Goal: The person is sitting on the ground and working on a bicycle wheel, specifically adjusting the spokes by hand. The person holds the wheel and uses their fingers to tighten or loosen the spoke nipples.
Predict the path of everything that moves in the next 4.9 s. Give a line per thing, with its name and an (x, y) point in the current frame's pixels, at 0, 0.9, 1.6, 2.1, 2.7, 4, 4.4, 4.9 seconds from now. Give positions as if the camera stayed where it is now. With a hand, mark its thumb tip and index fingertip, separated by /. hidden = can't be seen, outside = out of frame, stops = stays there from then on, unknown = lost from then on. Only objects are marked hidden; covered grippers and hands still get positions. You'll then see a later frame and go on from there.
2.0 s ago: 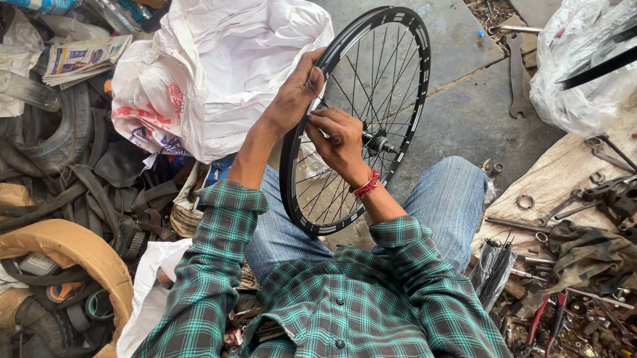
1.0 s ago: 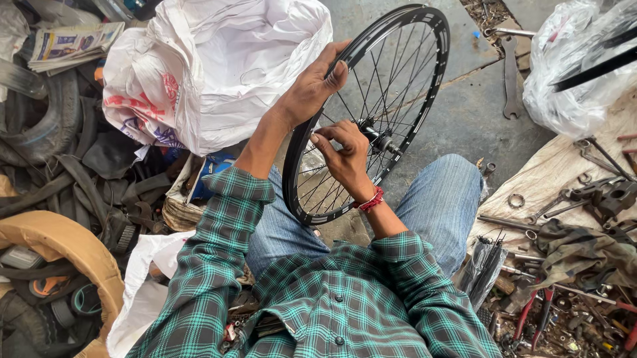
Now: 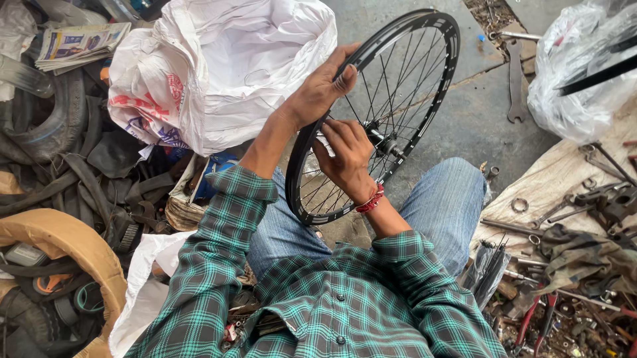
left hand: (353, 71)/(364, 46) (354, 77)/(368, 48) (350, 78)/(364, 51) (346, 97)/(349, 53) (328, 83)/(337, 50) (318, 75)/(342, 55) (319, 75)/(343, 54) (324, 82)/(351, 58)
right hand: (316, 140)/(323, 127) (318, 139)/(322, 138) (326, 124)/(327, 113) (362, 79)/(365, 84) (342, 83)/(344, 84) (325, 103)/(326, 95) (324, 103)/(323, 96) (329, 105)/(335, 102)

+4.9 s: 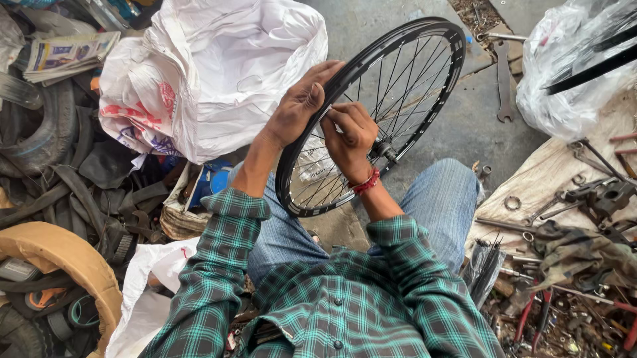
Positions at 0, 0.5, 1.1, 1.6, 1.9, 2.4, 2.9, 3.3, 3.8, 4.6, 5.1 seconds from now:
black spoked bicycle wheel: (370, 118) (373, 118) (370, 116) (369, 118) (367, 118) (371, 118) (369, 121) (361, 126) (361, 126) (357, 126) (352, 131)
left hand: (318, 92)/(344, 68) (322, 93)/(347, 70) (315, 86)/(337, 68) (314, 92)/(337, 76) (313, 90)/(337, 73) (321, 92)/(343, 76) (326, 91)/(346, 94) (338, 92)/(345, 66) (341, 93)/(348, 66) (333, 86)/(345, 75) (322, 89)/(340, 69)
right hand: (324, 114)/(329, 112) (324, 114)/(333, 112) (321, 115)/(325, 108) (319, 116)/(325, 116) (321, 117)/(324, 109) (322, 120)/(331, 105) (342, 99)/(338, 98) (358, 78)/(348, 73) (361, 76)/(359, 72) (345, 92)/(338, 95) (336, 93)/(335, 87)

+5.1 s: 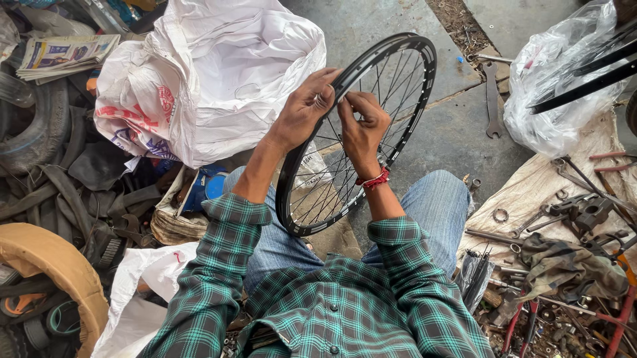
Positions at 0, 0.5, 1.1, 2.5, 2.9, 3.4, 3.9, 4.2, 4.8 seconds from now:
black spoked bicycle wheel: (357, 134) (362, 134) (363, 134) stops
left hand: (330, 93)/(347, 74) (336, 97)/(346, 76) (342, 94)/(346, 72) (347, 94)/(349, 71) (343, 93)/(348, 71) (349, 96)/(352, 71) (347, 92)/(350, 68) stops
right hand: (342, 98)/(341, 92) (346, 97)/(351, 97) (345, 99)/(349, 93) (354, 100)/(343, 103) (353, 101)/(342, 99) (354, 94)/(359, 99) (334, 120)/(338, 103) (331, 116)/(328, 107) (331, 117)/(327, 113)

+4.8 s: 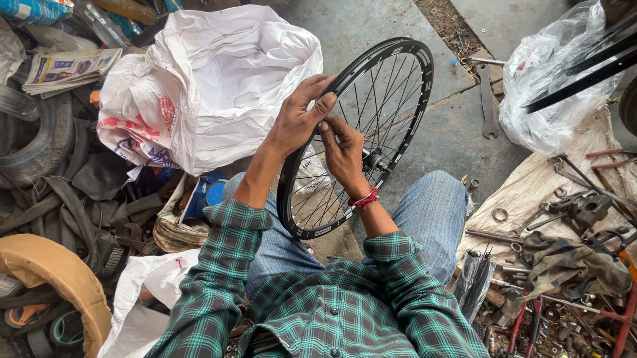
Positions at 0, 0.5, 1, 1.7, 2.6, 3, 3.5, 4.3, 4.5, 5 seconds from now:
right hand: (322, 124)/(317, 121) (326, 123)/(326, 118) (326, 123)/(327, 113) (324, 129)/(327, 116) (323, 124)/(319, 125) (324, 124)/(319, 121) (320, 125)/(321, 112) (319, 147)/(327, 139) (316, 144)/(323, 140) (316, 143)/(319, 140)

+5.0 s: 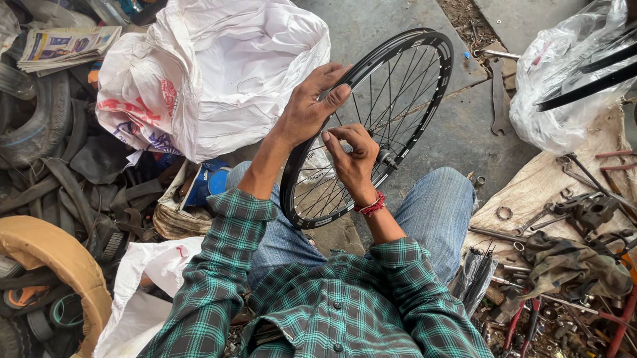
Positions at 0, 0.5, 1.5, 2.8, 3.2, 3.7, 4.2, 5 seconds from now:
left hand: (344, 93)/(352, 71) (348, 94)/(355, 71) (349, 95)/(356, 71) (350, 96)/(358, 71) (354, 98)/(361, 74) (358, 99)/(365, 73) (359, 97)/(366, 71) (357, 112)/(360, 71)
right hand: (325, 133)/(328, 131) (324, 137)/(331, 129) (324, 132)/(329, 133) (327, 135)/(329, 133) (326, 140)/(329, 131) (319, 160)/(322, 147) (316, 155)/(318, 150) (355, 110)/(350, 111)

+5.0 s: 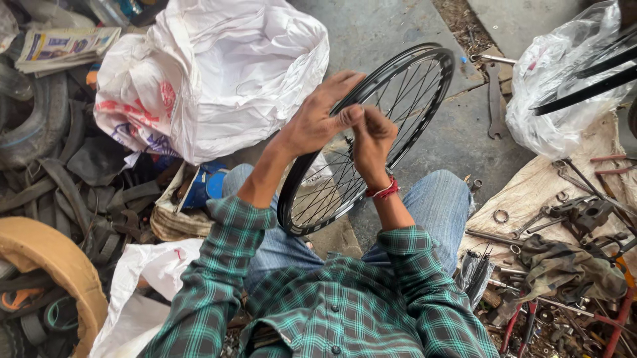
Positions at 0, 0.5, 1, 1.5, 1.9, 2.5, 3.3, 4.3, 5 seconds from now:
left hand: (356, 116)/(359, 76) (351, 104)/(356, 75) (358, 104)/(360, 74) (357, 98)/(359, 72) (357, 100)/(355, 72) (362, 101)/(360, 75) (356, 94)/(354, 71) (354, 96)/(354, 74) (338, 84)/(348, 69)
right hand: (353, 114)/(348, 114) (357, 104)/(350, 97) (353, 99)/(359, 95) (356, 98)/(362, 91) (356, 99)/(364, 93) (363, 97)/(367, 102) (361, 98)/(354, 99) (357, 99)/(353, 98) (349, 111)/(347, 106)

